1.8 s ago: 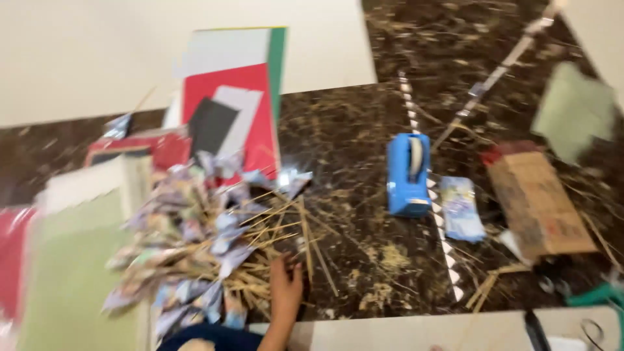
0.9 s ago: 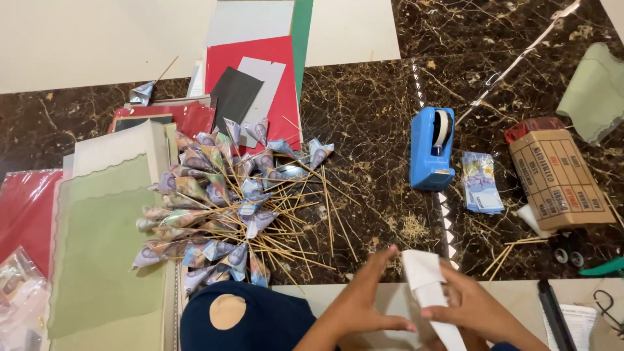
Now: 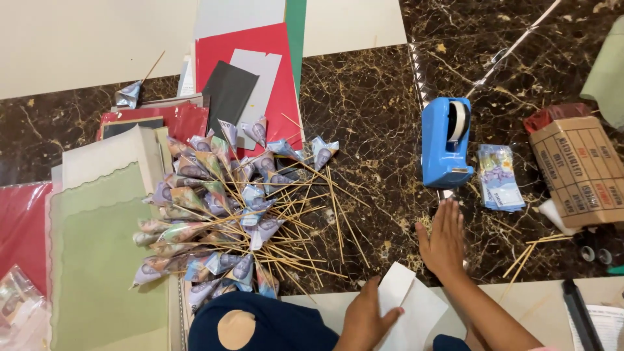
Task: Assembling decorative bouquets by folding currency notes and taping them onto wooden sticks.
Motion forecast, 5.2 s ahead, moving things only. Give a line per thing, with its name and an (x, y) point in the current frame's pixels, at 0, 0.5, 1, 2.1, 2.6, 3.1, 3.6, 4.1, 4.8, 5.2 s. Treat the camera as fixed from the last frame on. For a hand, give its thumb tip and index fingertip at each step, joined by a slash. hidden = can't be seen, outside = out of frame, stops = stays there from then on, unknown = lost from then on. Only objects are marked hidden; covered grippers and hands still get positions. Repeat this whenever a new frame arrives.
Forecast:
white tissue paper: (408, 307) (385, 304) (328, 270) (348, 266) (401, 287) (395, 284) (395, 279) (388, 273) (391, 290) (389, 290)
pile of wood shavings: (427, 230) (427, 230) (427, 230) (427, 230) (427, 230) (412, 245) (396, 261) (383, 275) (377, 283) (373, 287)
left hand: (400, 313)/(376, 278) (375, 297)/(376, 283) (318, 257)/(320, 252) (343, 259)/(348, 254) (362, 265)/(363, 261) (360, 271)/(357, 262) (351, 273)/(353, 264) (346, 275)/(353, 267) (337, 292)/(351, 277) (329, 300)/(352, 291)
right hand: (421, 221)/(446, 200) (422, 230)/(421, 206) (386, 252)/(386, 227) (402, 232)/(414, 209) (437, 228)/(457, 208) (431, 248)/(423, 234) (433, 238)/(433, 233) (396, 273)/(389, 259) (430, 229)/(425, 219) (435, 228)/(404, 202)

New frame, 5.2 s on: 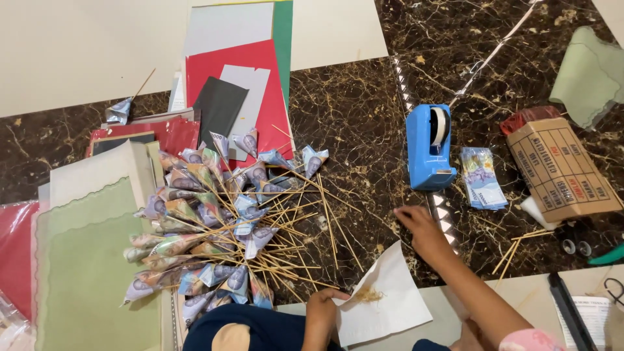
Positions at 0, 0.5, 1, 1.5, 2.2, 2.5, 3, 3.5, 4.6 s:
white tissue paper: (383, 297) (384, 296) (385, 296) (381, 294) (375, 286) (376, 285) (384, 295) (379, 289) (406, 245)
pile of wood shavings: (368, 294) (368, 292) (370, 293) (369, 291) (369, 288) (370, 288) (377, 287) hidden hidden
left hand: (325, 311)/(347, 301) (328, 309)/(347, 297) (332, 305)/(348, 296) (331, 303)/(346, 293) (334, 294)/(341, 281) (339, 293)/(346, 282) (353, 295)/(359, 285) (365, 284)/(379, 297) (352, 282)/(361, 279)
right hand: (424, 232)/(393, 208) (440, 259)/(446, 244) (442, 254)/(439, 227) (422, 252)/(411, 243) (390, 288)/(381, 279) (384, 292)/(379, 277) (400, 283)/(401, 267) (385, 306)/(378, 290) (413, 258)/(407, 238)

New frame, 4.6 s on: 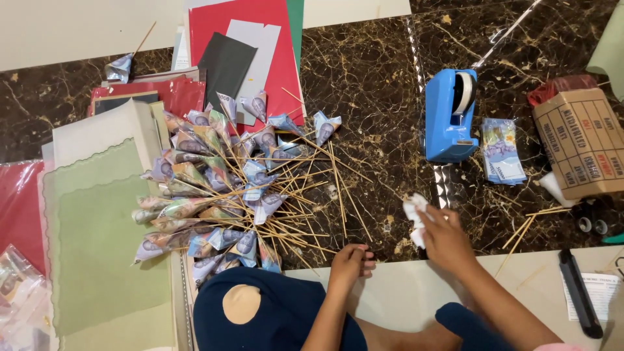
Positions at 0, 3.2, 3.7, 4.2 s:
left hand: (359, 250)/(367, 248) (350, 262)/(355, 254) (351, 262)/(355, 254) (356, 264)/(359, 256)

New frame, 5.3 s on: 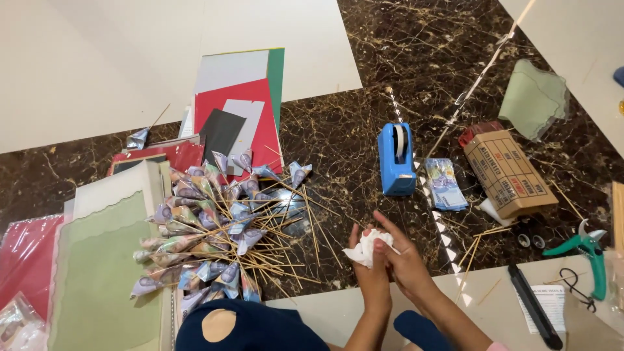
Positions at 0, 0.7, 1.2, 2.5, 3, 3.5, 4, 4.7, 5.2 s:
white tissue paper: (369, 249) (351, 253) (364, 257) (365, 264) (362, 271) (375, 273) (382, 258) (391, 233) (400, 222)
left hand: (377, 244)/(357, 226) (362, 242)/(367, 239) (375, 248)/(377, 246) (381, 276)/(383, 264) (373, 288)/(378, 272) (386, 280)/(378, 256) (381, 261)/(381, 252) (387, 231)/(388, 229) (397, 222)/(392, 217)
right hand: (376, 244)/(373, 219) (363, 268)/(352, 245) (373, 265)/(376, 220) (389, 274)/(374, 265) (379, 290)/(376, 256) (388, 283)/(376, 262) (390, 262)/(380, 249) (400, 178)/(403, 181) (414, 232)/(412, 232)

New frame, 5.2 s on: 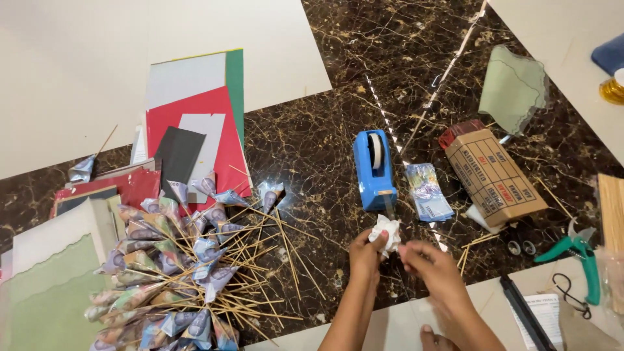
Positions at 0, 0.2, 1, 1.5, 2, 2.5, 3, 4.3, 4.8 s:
white tissue paper: (386, 234) (388, 232) (391, 232) (393, 245) (407, 287) (406, 289) (398, 285) (396, 280) (391, 279)
strip of clear tape: (390, 209) (402, 251) (395, 210) (391, 214) (398, 232) (396, 234) (391, 241) hidden hidden
left hand: (383, 235)/(377, 228) (385, 231)/(378, 226) (389, 232)/(382, 227) (389, 245)/(381, 239) (405, 289)/(403, 284) (402, 290)/(399, 275) (394, 286)/(393, 273) (392, 281)/(393, 271) (390, 280)/(389, 270)
right hand: (402, 252)/(399, 250) (408, 271)/(404, 268) (409, 253)/(406, 238) (407, 235)/(415, 202) (390, 209)/(386, 196) (389, 204)/(386, 198) (391, 218)/(387, 217) (414, 270)/(405, 268) (399, 292)/(394, 263)

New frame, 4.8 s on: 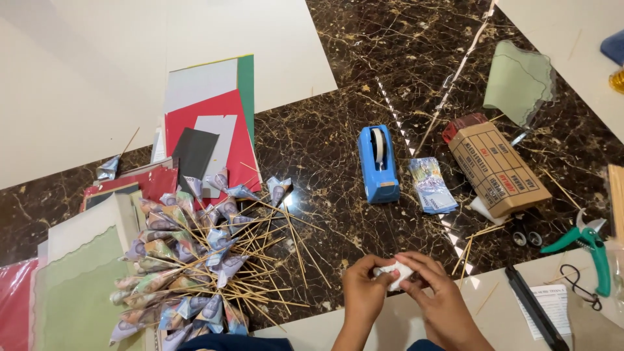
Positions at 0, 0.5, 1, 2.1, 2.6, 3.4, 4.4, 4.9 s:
white tissue paper: (394, 275) (408, 248) (398, 260) (394, 271) (394, 271) (391, 256) (398, 237) (397, 242)
strip of clear tape: hidden hidden hidden hidden hidden (384, 180) (391, 211) (389, 211)
left hand: (393, 276)/(392, 266) (411, 275)/(399, 241) (397, 276)/(395, 250) (396, 282)/(388, 269) (394, 284)/(392, 258) (388, 266)/(383, 247) (390, 242)/(387, 231) (388, 246)/(385, 235)
right hand: (401, 286)/(396, 259) (419, 259)/(411, 257) (408, 266)/(403, 240) (400, 269)/(399, 261) (401, 268)/(398, 256) (388, 188)/(394, 183) (406, 275)/(403, 273) (402, 254)/(404, 230)

